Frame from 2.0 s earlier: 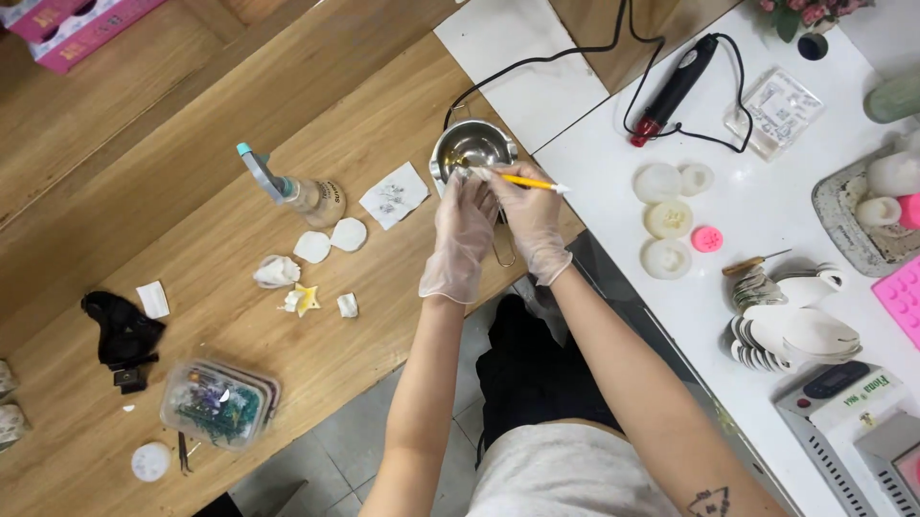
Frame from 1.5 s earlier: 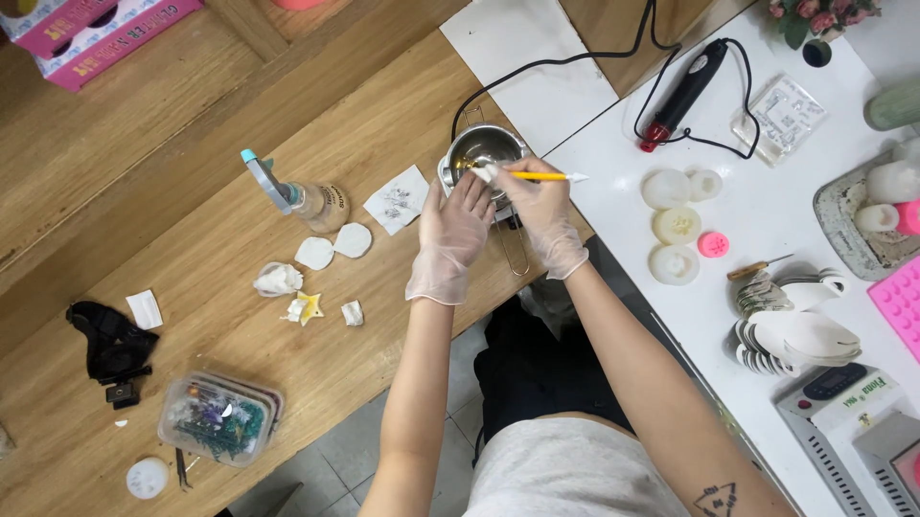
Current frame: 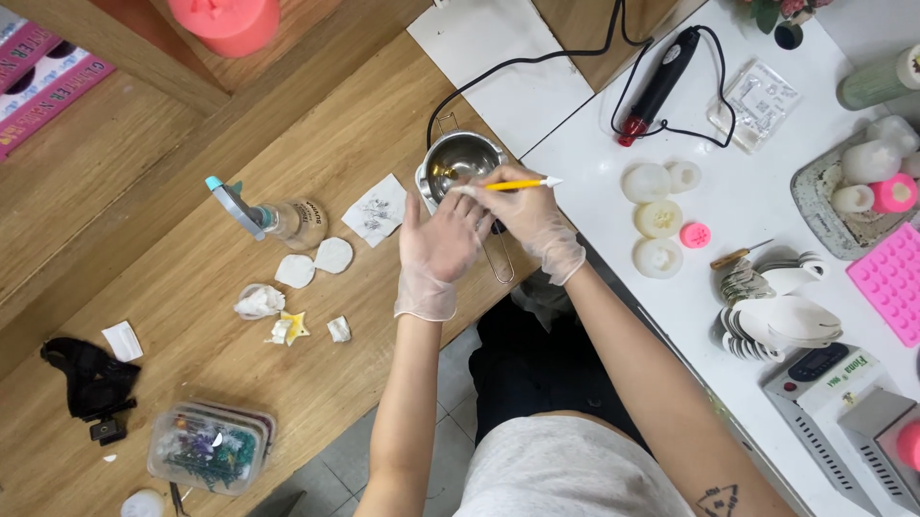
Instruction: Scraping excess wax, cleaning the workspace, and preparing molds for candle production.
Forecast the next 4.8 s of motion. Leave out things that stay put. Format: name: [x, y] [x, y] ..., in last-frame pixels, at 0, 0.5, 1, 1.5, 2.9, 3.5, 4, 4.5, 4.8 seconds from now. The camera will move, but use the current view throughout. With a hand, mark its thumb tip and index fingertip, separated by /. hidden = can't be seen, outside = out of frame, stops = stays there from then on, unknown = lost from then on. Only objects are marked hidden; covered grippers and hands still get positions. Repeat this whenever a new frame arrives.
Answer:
yellow-handled sculpting tool: [510, 185] [525, 180] [502, 182] [516, 172] [516, 174] [504, 174] [543, 140] [538, 171] [559, 189]
left hand: [409, 193]/[469, 173] [406, 201]/[467, 172] [442, 186]/[492, 176] [448, 192]/[507, 181] [439, 196]/[509, 184] [440, 199]/[512, 187] [427, 197]/[509, 182] [404, 199]/[473, 187] [409, 210]/[456, 199]
right hand: [475, 190]/[482, 191] [487, 177]/[490, 175] [465, 195]/[473, 192] [476, 175]/[490, 190] [474, 191]/[473, 183] [472, 197]/[472, 189] [505, 139]/[503, 141] [497, 176]/[500, 178] [524, 188]/[522, 184]

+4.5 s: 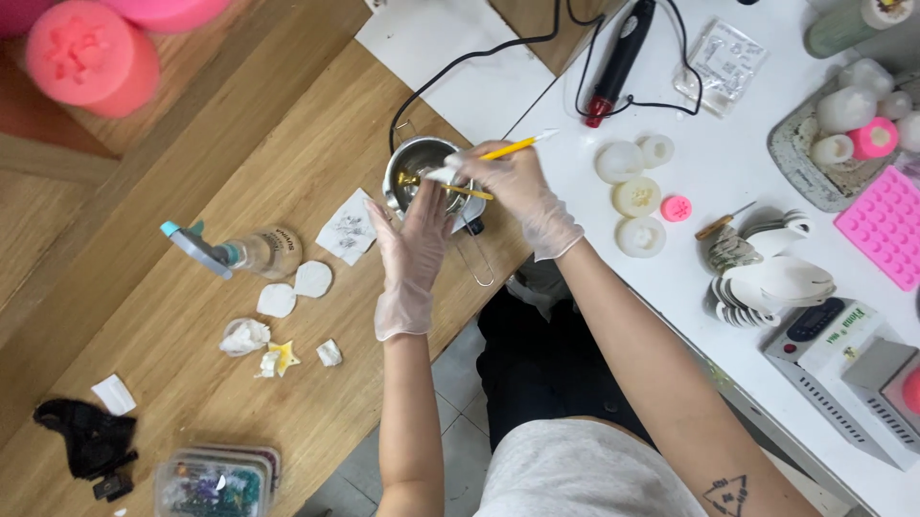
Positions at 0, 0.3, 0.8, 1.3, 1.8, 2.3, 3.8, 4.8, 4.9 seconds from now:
yellow-handled sculpting tool: [499, 152] [524, 170] outside outside outside [908, 397] outside outside outside
left hand: [362, 205]/[435, 177] [368, 219]/[419, 194] [753, 288]/[728, 235] outside/[905, 314] [894, 326]/[859, 340] [872, 341]/[850, 352] outside outside outside
right hand: [457, 164]/[461, 165] [487, 175]/[484, 170] outside outside [898, 395]/[894, 388] [874, 395]/[871, 380] [897, 375]/[908, 373] outside outside

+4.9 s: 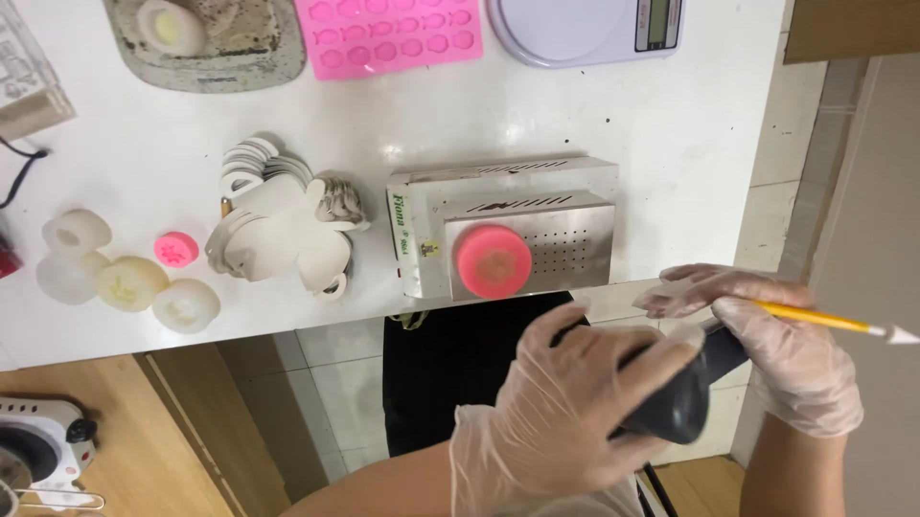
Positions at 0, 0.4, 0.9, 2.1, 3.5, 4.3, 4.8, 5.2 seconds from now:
yellow-handled sculpting tool: [783, 312] [688, 373] [711, 334] [666, 273] [501, 155] [376, 46] [349, 37] [346, 47]
large round pink silicone mold: [493, 261] [493, 261] [506, 255] [218, 145] [256, 71] [255, 58] [241, 35] [241, 35]
black handheld fan: [678, 385] [582, 339] [631, 277] [571, 220] [402, 132] [288, 34] [267, 31] [276, 46]
left hand: [662, 431]/[687, 342] [560, 401]/[564, 320] [518, 304]/[469, 216] [267, 177]/[67, 111] [264, 66]/[161, 89] [260, 78]/[167, 117] [270, 92]/[172, 123] [301, 131]/[182, 143]
right hand: [724, 317]/[688, 312] [611, 366]/[632, 333] [630, 314]/[663, 286] [574, 259]/[607, 218] [433, 172]/[446, 125] [340, 84]/[332, 36] [309, 74]/[308, 22] [315, 70]/[304, 27]

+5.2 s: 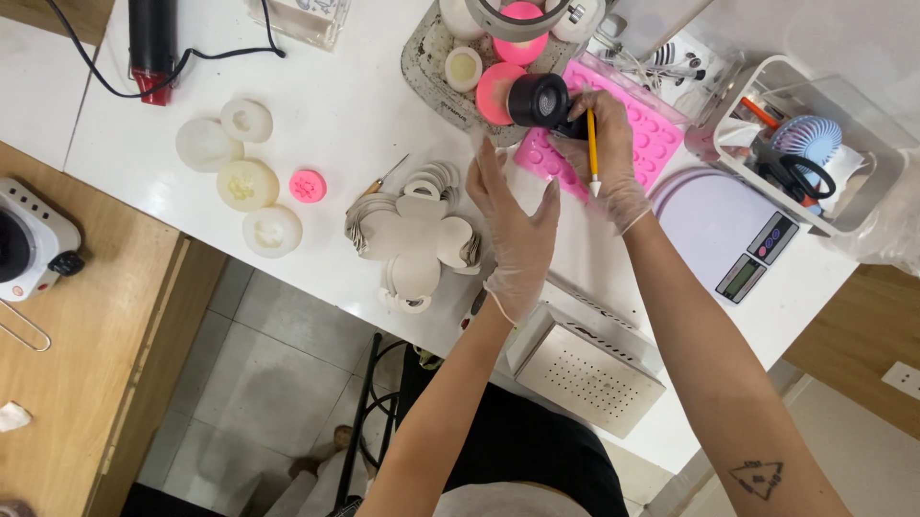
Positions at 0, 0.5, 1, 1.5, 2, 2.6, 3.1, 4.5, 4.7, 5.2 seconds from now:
yellow-handled sculpting tool: [592, 144] [738, 198] [716, 415] [692, 392] [690, 388] [698, 379] [713, 378] outside outside outside
black handheld fan: [548, 106] [557, 62] stops
left hand: [553, 186]/[481, 136] [579, 238]/[583, 195] [655, 320]/[671, 296] [683, 311]/[683, 302] [687, 306]/[685, 304] [685, 309]/[684, 309] [684, 305]/[673, 317] outside outside outside
right hand: [551, 136]/[580, 113] [706, 149]/[692, 155] [684, 377]/[696, 377] [668, 365]/[678, 366] [661, 362]/[675, 372] [671, 352]/[682, 362] [683, 351]/[691, 360] outside outside outside

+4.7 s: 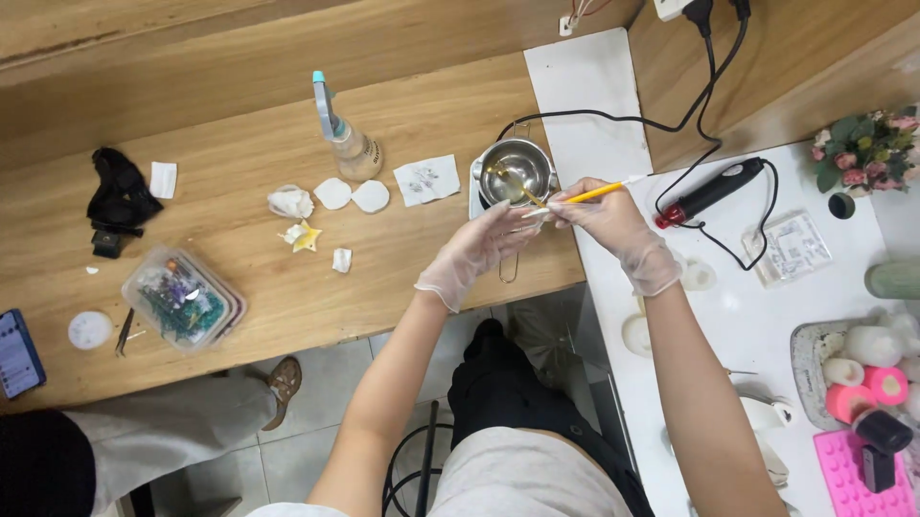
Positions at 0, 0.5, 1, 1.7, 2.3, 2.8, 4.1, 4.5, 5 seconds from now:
yellow-handled sculpting tool: [585, 195] [560, 181] [519, 200] [554, 215] outside outside outside outside outside
left hand: [504, 201]/[530, 211] [461, 190]/[495, 189] [454, 186]/[492, 185] [455, 188]/[493, 185] [728, 390]/[738, 399] outside outside outside outside
right hand: [557, 202]/[561, 200] [530, 179]/[538, 183] [502, 187]/[507, 188] [532, 203]/[541, 205] outside outside outside outside outside

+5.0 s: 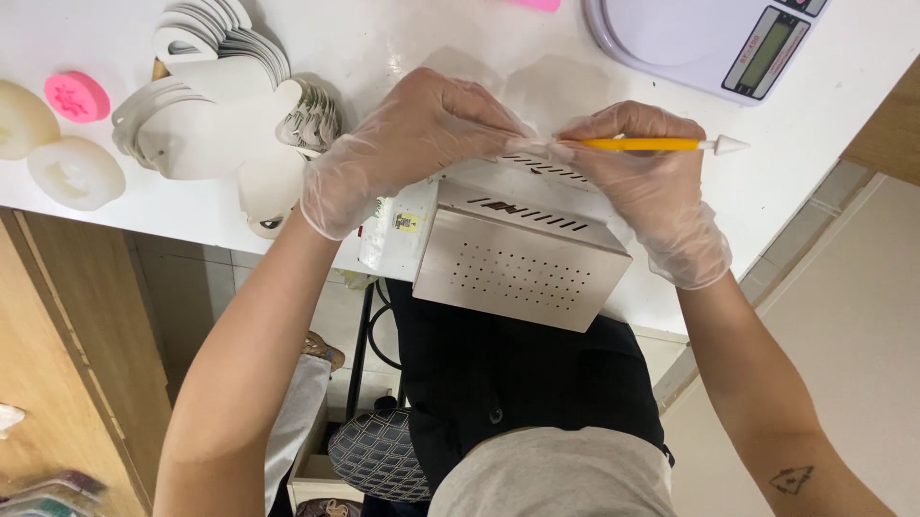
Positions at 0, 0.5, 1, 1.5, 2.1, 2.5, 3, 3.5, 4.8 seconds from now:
yellow-handled sculpting tool: [632, 144] [677, 186] [747, 164] [825, 174] [197, 288] outside outside outside [371, 336]
left hand: [517, 156]/[515, 149] [551, 177]/[546, 162] [529, 131]/[539, 129] [65, 252]/[83, 220] outside outside outside outside [270, 306]/[240, 279]
right hand: [561, 148]/[568, 139] [614, 207]/[623, 189] [670, 154]/[688, 151] [762, 119]/[774, 134] [111, 278]/[148, 266] outside outside outside [331, 330]/[348, 322]

